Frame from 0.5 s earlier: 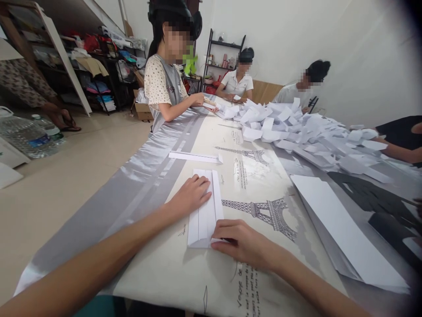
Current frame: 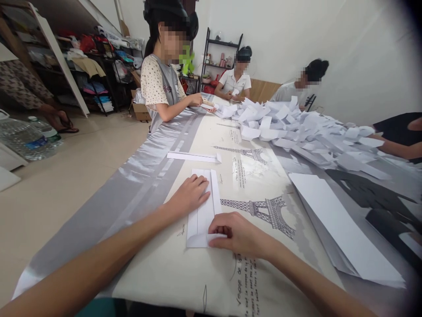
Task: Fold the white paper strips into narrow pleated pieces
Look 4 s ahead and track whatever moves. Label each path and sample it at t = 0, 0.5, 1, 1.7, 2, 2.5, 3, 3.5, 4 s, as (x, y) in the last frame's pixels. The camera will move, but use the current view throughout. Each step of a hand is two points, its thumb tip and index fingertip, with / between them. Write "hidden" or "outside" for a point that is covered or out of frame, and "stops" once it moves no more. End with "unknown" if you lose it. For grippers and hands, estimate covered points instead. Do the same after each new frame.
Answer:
left hand: (209, 192)/(209, 188) (209, 191)/(209, 189) (209, 191)/(210, 188) (218, 208)/(214, 187) (213, 235)/(228, 214) (214, 235)/(223, 208) stops
right hand: (211, 243)/(212, 242) (212, 243)/(212, 235) (218, 255)/(211, 249) (224, 272)/(211, 247) (225, 264)/(211, 248) (228, 232)/(229, 239) (227, 234)/(230, 240) (230, 234)/(233, 240) (217, 271)/(213, 238)

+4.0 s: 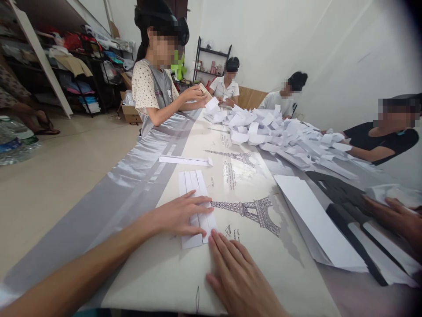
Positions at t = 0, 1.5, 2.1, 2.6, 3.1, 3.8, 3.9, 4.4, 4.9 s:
folded white paper strip: (203, 204) (182, 166) (189, 161) stops
folded white paper strip: (187, 208) (185, 212) (188, 213) (192, 214) stops
white paper sheet: (315, 220) (315, 220) (311, 214) (312, 215) (261, 202) (231, 223) (229, 221) (228, 223) (224, 224)
left hand: (207, 239)/(216, 212) (212, 248)/(218, 197) (212, 250)/(221, 202) (213, 251)/(226, 207) (207, 201)/(213, 192) (208, 211)/(211, 202) (207, 211)/(208, 206) (204, 207)/(205, 202) (203, 207)/(197, 199)
right hand: (210, 273)/(205, 241) (210, 178)/(204, 175) (281, 198)/(285, 196) (299, 207)/(295, 213) (271, 178)/(269, 182) (222, 207)/(214, 192) (219, 210)/(210, 191) (209, 214)/(204, 192) (207, 214)/(201, 195)

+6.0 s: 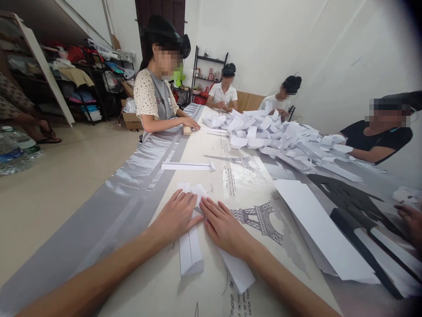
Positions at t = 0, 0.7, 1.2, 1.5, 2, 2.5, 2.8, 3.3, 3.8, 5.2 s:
white paper sheet: (221, 237) (219, 238) (219, 234) (219, 234) (218, 234) (228, 209) (225, 197) (217, 220) (217, 219) (213, 237)
left hand: (204, 215)/(199, 204) (202, 207)/(208, 196) (208, 211)/(208, 194) (207, 211)/(208, 195) (207, 211)/(212, 197) (216, 207)/(209, 212) (217, 201)/(212, 208) (212, 201)/(203, 213) (207, 215)/(203, 207) (199, 215)/(205, 193)
right hand: (207, 221)/(198, 204) (207, 224)/(202, 205) (232, 282)/(231, 249) unknown

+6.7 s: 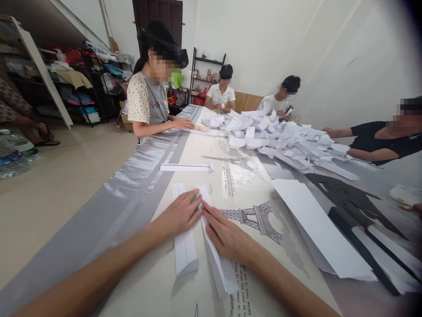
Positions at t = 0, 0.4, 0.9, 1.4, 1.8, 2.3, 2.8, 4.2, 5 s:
white paper sheet: (214, 238) (215, 237) (214, 235) (214, 234) (214, 234) (213, 233) (212, 227) (218, 211) (215, 225)
left hand: (202, 210)/(206, 200) (203, 211)/(206, 200) (207, 216)/(206, 195) (212, 226)/(206, 194) (211, 216)/(205, 195) (202, 197)/(202, 187) (201, 199)/(198, 188) (215, 209)/(206, 223) (204, 213)/(199, 201)
right hand: (208, 229)/(199, 207) (209, 236)/(200, 214) (219, 290)/(209, 244) outside/(213, 260) (233, 316)/(218, 282) (225, 302)/(218, 289) (215, 233)/(215, 234) (217, 202)/(215, 202) (219, 217)/(211, 214)

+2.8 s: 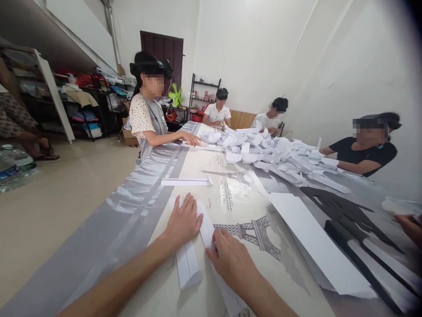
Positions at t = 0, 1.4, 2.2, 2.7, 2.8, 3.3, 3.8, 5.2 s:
white paper sheet: (212, 242) (218, 225) (215, 240) (216, 241) (215, 241) (214, 242) (212, 242) (209, 240)
left hand: (201, 214)/(198, 203) (215, 223)/(206, 237) (204, 228)/(199, 215) (204, 228)/(197, 216) (204, 228)/(197, 214) (203, 228)/(198, 211) (201, 230)/(196, 216) (194, 221)/(196, 209)
right hand: (215, 248)/(215, 250) (216, 216)/(215, 216) (219, 232)/(211, 229) (218, 229)/(212, 230) (218, 229)/(210, 227) (210, 229)/(202, 217) (204, 240)/(198, 220) (210, 243)/(194, 221)

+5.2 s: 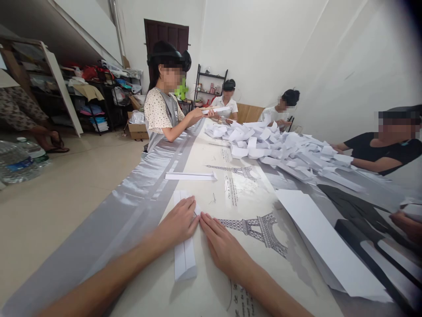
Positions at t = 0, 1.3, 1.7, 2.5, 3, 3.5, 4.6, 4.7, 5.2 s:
folded white paper strip: (183, 233) (183, 233) (183, 233) (183, 233) (176, 237) (176, 234) (181, 229) (181, 229) (176, 228)
white paper sheet: (213, 234) (214, 239) (215, 242) (215, 241) (212, 235) (216, 222) (206, 237) (204, 237) (196, 235)
left hand: (198, 215)/(200, 203) (204, 216)/(197, 198) (211, 222)/(197, 197) (210, 221)/(198, 198) (198, 205)/(197, 203) (184, 186)/(183, 183) (198, 214)/(202, 207) (196, 213)/(201, 208) (197, 213)/(197, 205)
right hand: (213, 237)/(198, 215) (222, 307)/(221, 263) (246, 307)/(233, 283) (243, 273)/(227, 259) (228, 260)/(228, 263) (228, 237)/(230, 235) (223, 260)/(208, 265) (214, 268)/(203, 275) (208, 275)/(192, 272)

